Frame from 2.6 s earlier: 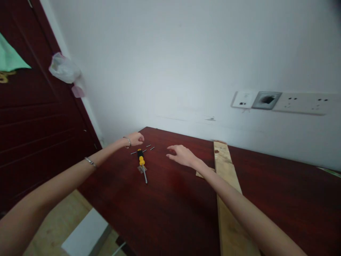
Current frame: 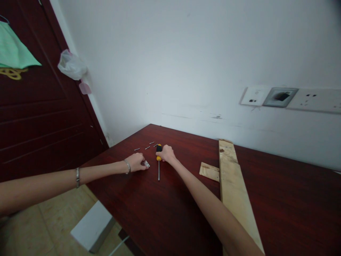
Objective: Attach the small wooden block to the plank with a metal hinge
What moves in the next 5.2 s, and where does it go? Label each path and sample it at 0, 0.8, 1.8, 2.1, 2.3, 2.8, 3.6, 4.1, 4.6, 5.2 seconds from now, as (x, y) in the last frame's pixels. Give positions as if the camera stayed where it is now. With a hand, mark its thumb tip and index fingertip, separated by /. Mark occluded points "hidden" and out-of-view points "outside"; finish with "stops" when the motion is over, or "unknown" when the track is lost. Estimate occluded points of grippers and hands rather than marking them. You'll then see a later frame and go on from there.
small metal hinge: (147, 164) (146, 163) (166, 154) (194, 146) (213, 147) (224, 153) (221, 155) (221, 156) (216, 154) (216, 152)
left hand: (148, 168)/(142, 167) (147, 167)/(141, 167) (164, 158)/(163, 152) (192, 151)/(193, 143) (212, 153)/(213, 145) (222, 158)/(223, 149) (219, 161)/(221, 152) (218, 162)/(220, 153) (213, 159)/(216, 152) (214, 158)/(217, 150)
right hand: (157, 154)/(160, 154) (158, 149)/(160, 154) (187, 145)/(184, 143) (207, 146)/(206, 140) (220, 148)/(220, 140) (227, 154)/(225, 152) (222, 156)/(222, 152) (221, 157)/(222, 155) (217, 156)/(217, 154) (217, 153)/(217, 153)

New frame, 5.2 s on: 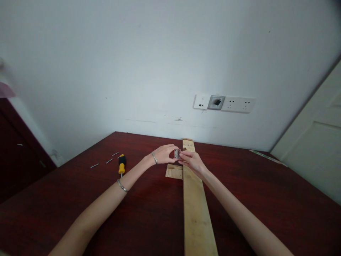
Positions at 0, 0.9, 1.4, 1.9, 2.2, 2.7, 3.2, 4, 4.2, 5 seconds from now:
left hand: (177, 160)/(179, 151) (182, 163)/(181, 152) (181, 161)/(181, 153) (181, 162)/(181, 153) (181, 161)/(181, 152) (179, 149)/(180, 151) (182, 151)/(183, 151) (178, 148)/(178, 148) stops
right hand: (178, 155)/(178, 154) (179, 156)/(179, 154) (179, 156)/(179, 155) (180, 156)/(179, 155) (182, 155)/(181, 154) (184, 152)/(184, 152) (184, 150)/(183, 149) (196, 141)/(191, 142) (195, 142)/(190, 143) (181, 154)/(181, 152)

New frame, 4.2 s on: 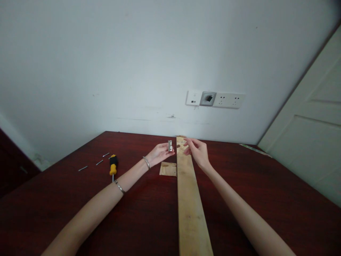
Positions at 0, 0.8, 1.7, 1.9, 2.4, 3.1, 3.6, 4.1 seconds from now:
small metal hinge: (170, 146) (171, 144) (176, 151) (175, 152) (176, 154) stops
left hand: (172, 147)/(171, 146) (171, 145)/(171, 145) (174, 154)/(175, 144) (173, 160)/(175, 144) (174, 161)/(178, 150) (173, 159)/(175, 150) (172, 159)/(175, 151) (173, 160)/(175, 153)
right hand: (188, 139)/(183, 140) (175, 152)/(175, 149) (176, 149)/(177, 151) (176, 150)/(177, 152) (177, 151)/(177, 153) (178, 152)/(178, 153) (176, 161)/(175, 148) (177, 162)/(175, 153)

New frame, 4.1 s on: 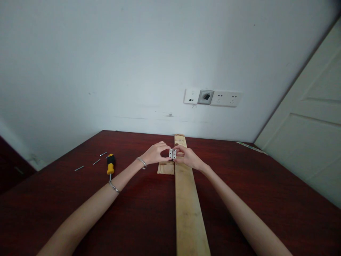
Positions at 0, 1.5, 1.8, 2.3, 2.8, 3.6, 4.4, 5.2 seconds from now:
small metal hinge: (173, 154) (175, 167) stops
left hand: (171, 158)/(173, 151) (174, 172)/(174, 166) (174, 173)/(174, 166) (174, 173)/(173, 167) (174, 173)/(174, 166) (174, 174)/(174, 166) (172, 177)/(174, 163) (172, 178)/(174, 162)
right hand: (174, 161)/(172, 151) (178, 172)/(176, 164) stops

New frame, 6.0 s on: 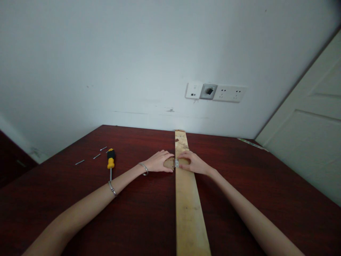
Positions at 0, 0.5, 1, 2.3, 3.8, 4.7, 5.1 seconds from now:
left hand: (172, 173)/(175, 157) (172, 173)/(175, 157) (172, 173)/(175, 157) (172, 173)/(175, 157) (164, 157)/(165, 148) (166, 159)/(166, 151) (166, 160)/(166, 151)

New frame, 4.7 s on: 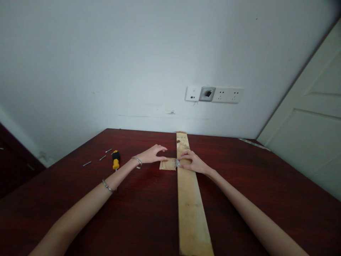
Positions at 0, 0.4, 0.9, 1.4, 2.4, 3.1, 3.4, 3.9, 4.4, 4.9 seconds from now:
left hand: (168, 160)/(168, 152) (168, 160)/(168, 152) (168, 160)/(168, 153) (168, 160)/(169, 153) (175, 168)/(176, 159) (176, 170)/(176, 162) (176, 170)/(176, 162) (175, 170)/(176, 162) (175, 170)/(176, 161) (175, 171)/(177, 159)

